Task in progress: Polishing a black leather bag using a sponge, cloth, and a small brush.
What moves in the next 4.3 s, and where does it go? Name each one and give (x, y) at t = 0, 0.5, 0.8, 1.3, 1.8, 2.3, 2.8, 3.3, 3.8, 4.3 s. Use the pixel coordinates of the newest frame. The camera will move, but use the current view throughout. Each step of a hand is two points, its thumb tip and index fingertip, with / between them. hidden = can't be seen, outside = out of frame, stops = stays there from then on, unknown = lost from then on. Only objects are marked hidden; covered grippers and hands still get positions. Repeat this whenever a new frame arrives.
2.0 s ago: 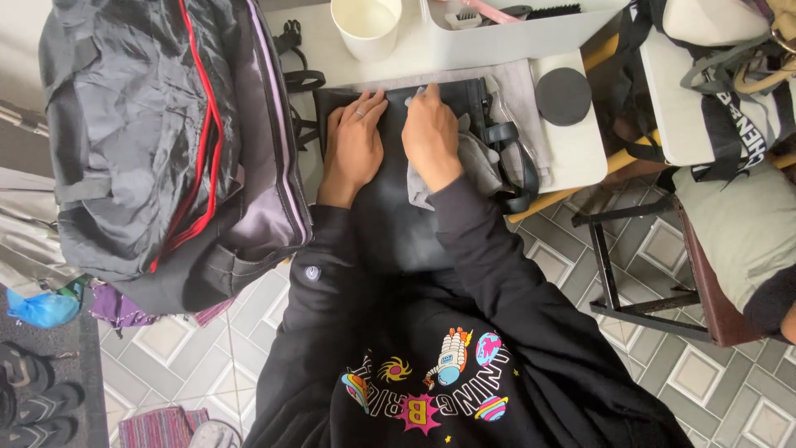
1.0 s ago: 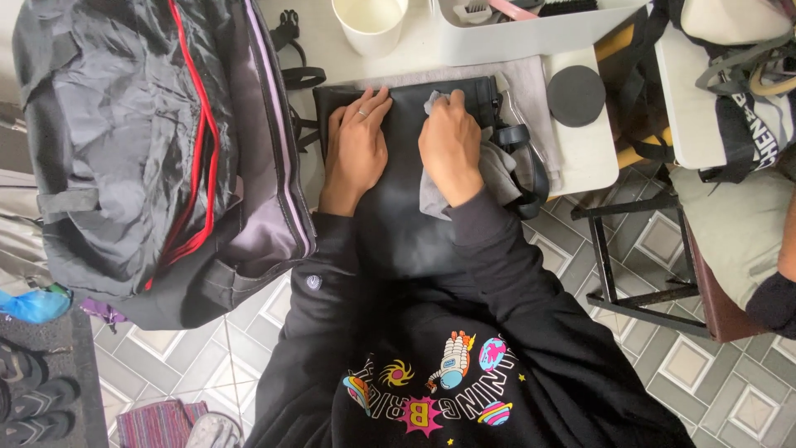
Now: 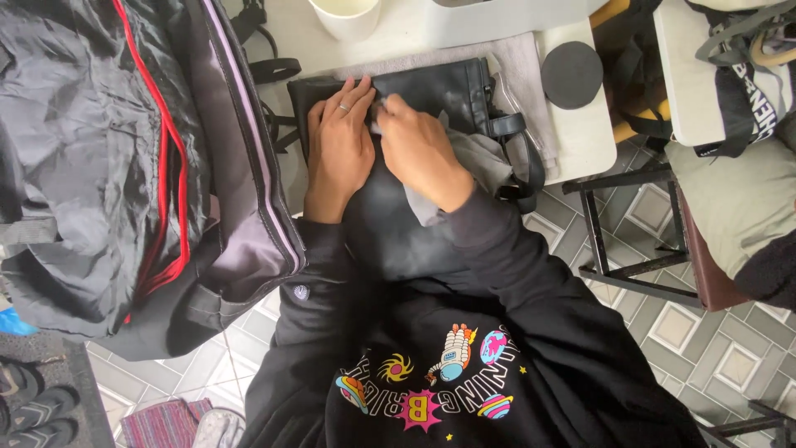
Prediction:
grey microfiber cloth: (468, 162) (519, 132) (491, 136) (484, 128) (479, 137) (497, 167) (513, 205) (498, 195) (493, 181) (508, 209)
right hand: (397, 129)/(396, 130) (483, 80)/(462, 75) (461, 86)/(453, 93) (434, 89)/(432, 96) (404, 121)/(401, 121) (434, 123)/(427, 98) (482, 164)/(469, 136) (432, 161)/(430, 145) (432, 142)/(433, 134) (440, 179)/(433, 158)

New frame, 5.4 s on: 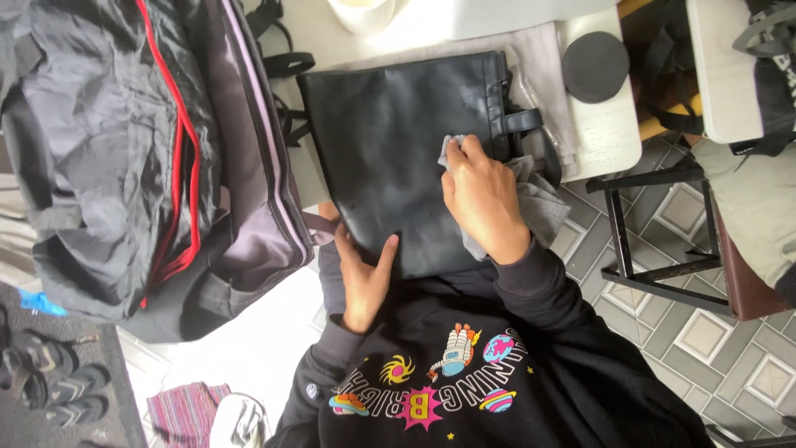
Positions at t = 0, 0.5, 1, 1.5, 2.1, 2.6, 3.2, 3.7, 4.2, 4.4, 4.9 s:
grey microfiber cloth: (512, 199) (518, 201) (512, 196) (503, 199) (453, 146) (461, 151) (500, 233) (479, 219) (484, 220) (486, 217) (496, 195)
left hand: (392, 238)/(342, 215) (391, 230)/(335, 208) (393, 182)/(354, 148) (391, 161)/(341, 126) (409, 178)/(343, 123) (409, 183)/(342, 124) (413, 185)/(341, 126) (406, 175)/(343, 124) (407, 201)/(367, 163) (409, 176)/(383, 137) (429, 151)/(405, 109)
right hand: (455, 170)/(450, 148) (456, 167)/(451, 147) (455, 163)/(448, 144) (454, 164)/(448, 143) (385, 102)/(377, 89) (387, 130)/(373, 135) (441, 207)/(426, 188) (461, 172)/(457, 149) (457, 170)/(454, 149) (457, 169)/(452, 150) (473, 150)/(475, 125)

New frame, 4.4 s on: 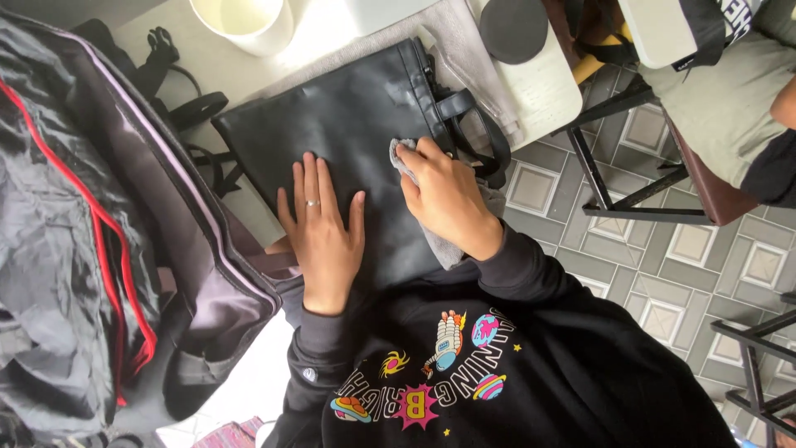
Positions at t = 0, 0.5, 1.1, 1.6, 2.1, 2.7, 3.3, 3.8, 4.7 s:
grey microfiber cloth: (448, 212) (450, 189) (457, 204) (446, 171) (445, 188) (432, 143) (375, 198) (362, 205) (374, 244)
left hand: (361, 192)/(322, 162) (374, 161)/(336, 125) (364, 163)/(338, 125) (367, 164)/(340, 127) (344, 168)/(337, 125) (364, 181)/(351, 138) (373, 219)/(375, 224) (358, 224)/(340, 190) (380, 263)/(312, 199)
right hand: (406, 173)/(396, 154) (416, 150)/(411, 124) (399, 179)/(386, 164) (382, 135)/(378, 116) (379, 175)/(362, 159) (450, 91)/(457, 36) (386, 227)/(373, 161) (390, 238)/(372, 156) (422, 243)/(407, 229)

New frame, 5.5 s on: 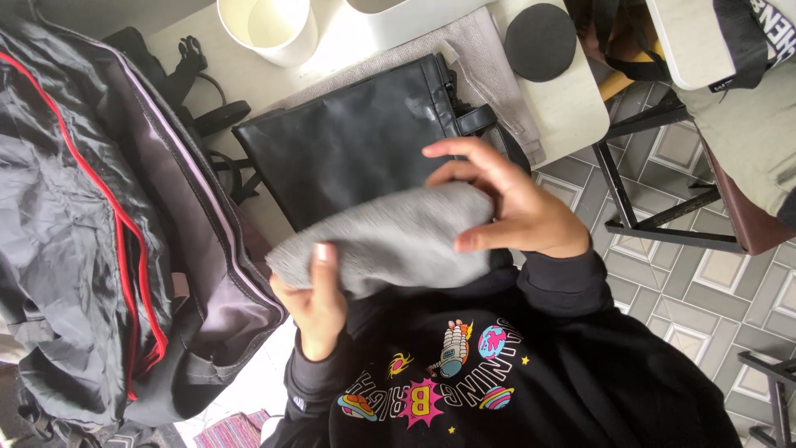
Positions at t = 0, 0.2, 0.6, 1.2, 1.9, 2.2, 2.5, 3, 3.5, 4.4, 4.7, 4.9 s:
grey microfiber cloth: (386, 239) (380, 230) (366, 224) (422, 224) (413, 183) (429, 119) outside hidden hidden hidden hidden hidden
clear-handled toothbrush: (475, 85) (475, 85) (475, 85) (475, 85) (475, 85) (475, 85) (475, 85) (475, 85) (493, 66) (443, 103) (441, 95) (436, 95)
left hand: (332, 242)/(339, 239) (337, 246)/(321, 229) (292, 220)/(262, 206) (357, 267)/(367, 247) (388, 235)/(318, 206) (379, 208)/(327, 173) (390, 190)/(377, 171) (392, 191)/(378, 165) (394, 223)/(375, 194) (437, 158)/(373, 107) (437, 156)/(373, 104) (436, 158)/(387, 117)
right hand: (451, 250)/(428, 159) (446, 216)/(446, 135) (421, 222)/(435, 110) (475, 213)/(462, 197) (499, 208)/(491, 109) (494, 117)/(516, 31) outside (478, 19)/(471, 25) (496, 65)/(488, 68) (456, 99)/(449, 95) (457, 89)/(448, 88) (453, 88)/(448, 90)

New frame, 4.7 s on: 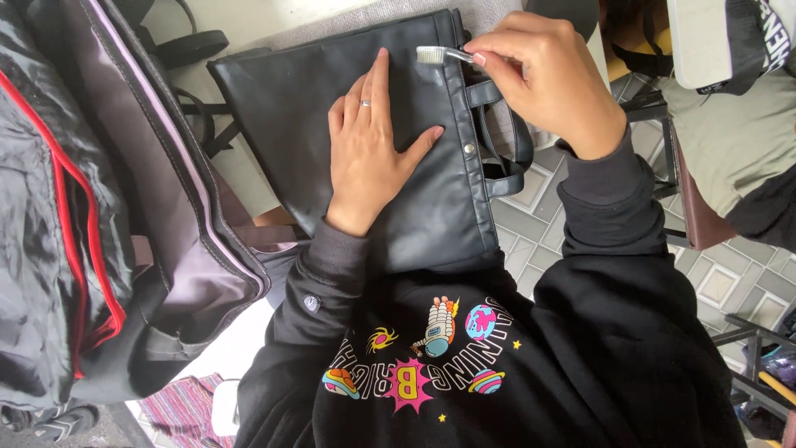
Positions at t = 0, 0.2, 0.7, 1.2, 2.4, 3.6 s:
clear-handled toothbrush: (460, 56) (454, 55) (455, 59) (457, 59) (450, 69) (477, 52)
left hand: (443, 125)/(381, 57) (441, 127)/(393, 74) (441, 128)/(394, 78) (442, 128)/(396, 78) (441, 128)/(393, 64) (435, 127)/(394, 72)
right hand: (479, 52)/(468, 49) (474, 50)/(468, 52) (473, 55)/(467, 56) (470, 54)/(470, 52) (471, 64)/(468, 68) (499, 68)/(491, 57)

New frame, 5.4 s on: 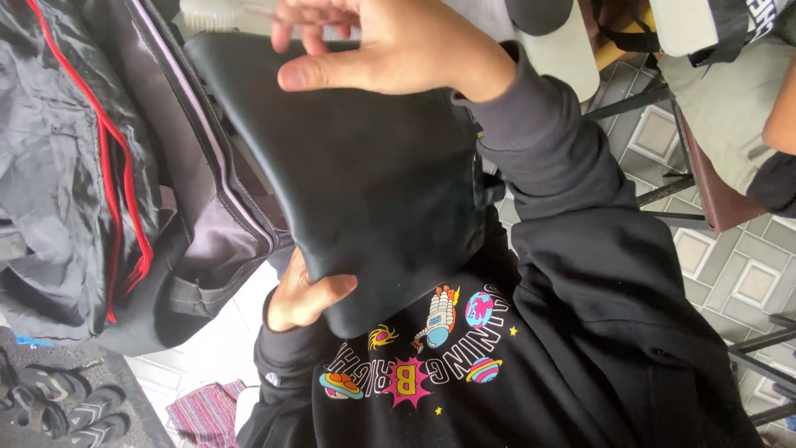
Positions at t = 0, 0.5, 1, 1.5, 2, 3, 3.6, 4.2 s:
black leather bag: (363, 174) (378, 174) (449, 161) (398, 152) (392, 132) (391, 99) stops
clear-handled toothbrush: (255, 14) (410, 57) (546, 95) (665, 128) (638, 117) (492, 66) (480, 61) (454, 78)
left hand: (353, 277)/(355, 255) (359, 326)/(366, 259) (251, 317)/(295, 221) (280, 249)/(232, 220) (278, 181)/(237, 159) (317, 129)/(278, 98) (369, 138)/(305, 107) (365, 143)/(288, 105)
right hand: (285, 75)/(310, 66) (305, 106)/(332, 74) unknown

